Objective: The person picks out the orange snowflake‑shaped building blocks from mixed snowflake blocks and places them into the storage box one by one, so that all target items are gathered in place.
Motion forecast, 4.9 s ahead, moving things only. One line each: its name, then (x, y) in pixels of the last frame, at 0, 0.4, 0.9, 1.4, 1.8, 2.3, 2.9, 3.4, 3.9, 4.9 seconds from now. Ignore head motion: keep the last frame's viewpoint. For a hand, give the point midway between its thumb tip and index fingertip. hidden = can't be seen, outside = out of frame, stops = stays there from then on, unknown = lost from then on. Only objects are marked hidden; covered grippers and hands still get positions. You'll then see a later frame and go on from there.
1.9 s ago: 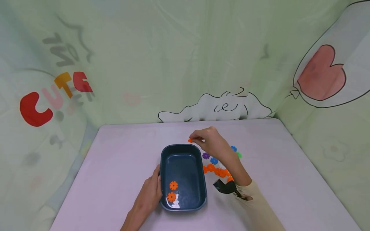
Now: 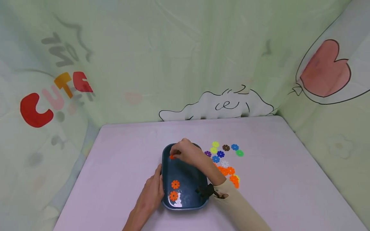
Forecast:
orange snowflake block: (172, 157) (172, 161) (173, 168) (174, 171) stops
right hand: (181, 156) (180, 160) (180, 166) (180, 169) (179, 170) (179, 171) (179, 171) (178, 163) (191, 150) (229, 141)

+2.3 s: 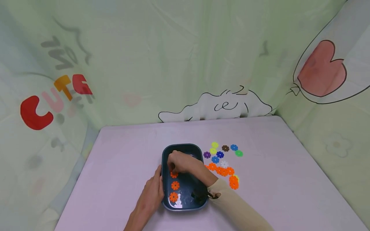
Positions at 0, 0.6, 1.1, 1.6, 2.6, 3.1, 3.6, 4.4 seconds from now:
right hand: (179, 172) (179, 172) (178, 164) (190, 150) (228, 141) (242, 149) (247, 161) (244, 181)

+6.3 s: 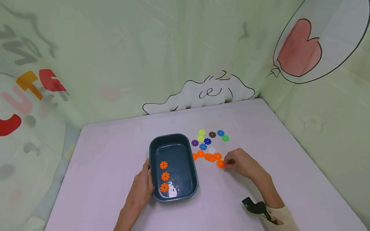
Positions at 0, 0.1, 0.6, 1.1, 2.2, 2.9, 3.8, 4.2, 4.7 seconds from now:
orange snowflake block: (223, 166) (223, 164) (224, 156) (221, 149) (206, 135) (192, 129) (169, 129) (162, 136) (160, 142)
right hand: (231, 168) (231, 167) (229, 159) (229, 150) (216, 135) (201, 128) (178, 128) (170, 135) (168, 140)

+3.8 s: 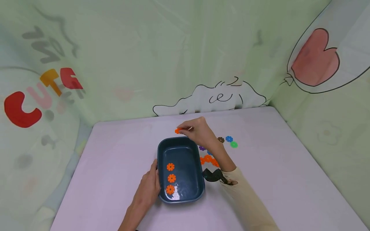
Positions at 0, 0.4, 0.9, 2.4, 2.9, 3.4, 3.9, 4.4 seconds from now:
orange snowflake block: (178, 131) (171, 138) (169, 144) (169, 157) (170, 159) (171, 161) stops
right hand: (187, 130) (179, 137) (176, 142) (176, 154) (177, 155) (178, 157) (178, 158) (176, 152)

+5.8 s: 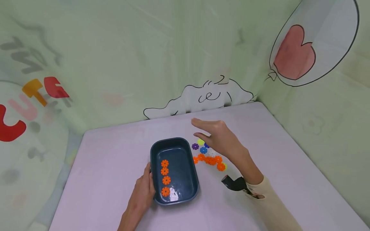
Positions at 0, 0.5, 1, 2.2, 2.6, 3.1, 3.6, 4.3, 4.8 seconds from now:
orange snowflake block: (221, 167) (221, 167) (221, 167) (221, 165) (221, 164) (221, 164) (220, 161) (214, 143) (203, 135)
right hand: (202, 129) (220, 135) (226, 145) (228, 165) (228, 164) (227, 164) (229, 162) (224, 144) (212, 135)

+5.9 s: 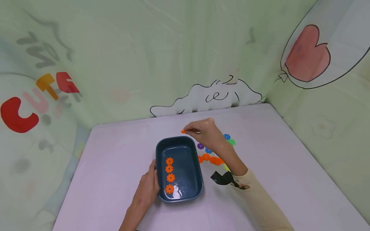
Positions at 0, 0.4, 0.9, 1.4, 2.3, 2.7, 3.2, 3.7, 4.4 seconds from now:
orange snowflake block: (183, 132) (178, 132) (173, 136) (170, 143) (170, 151) stops
right hand: (193, 132) (188, 133) (182, 135) (178, 142) (178, 148) stops

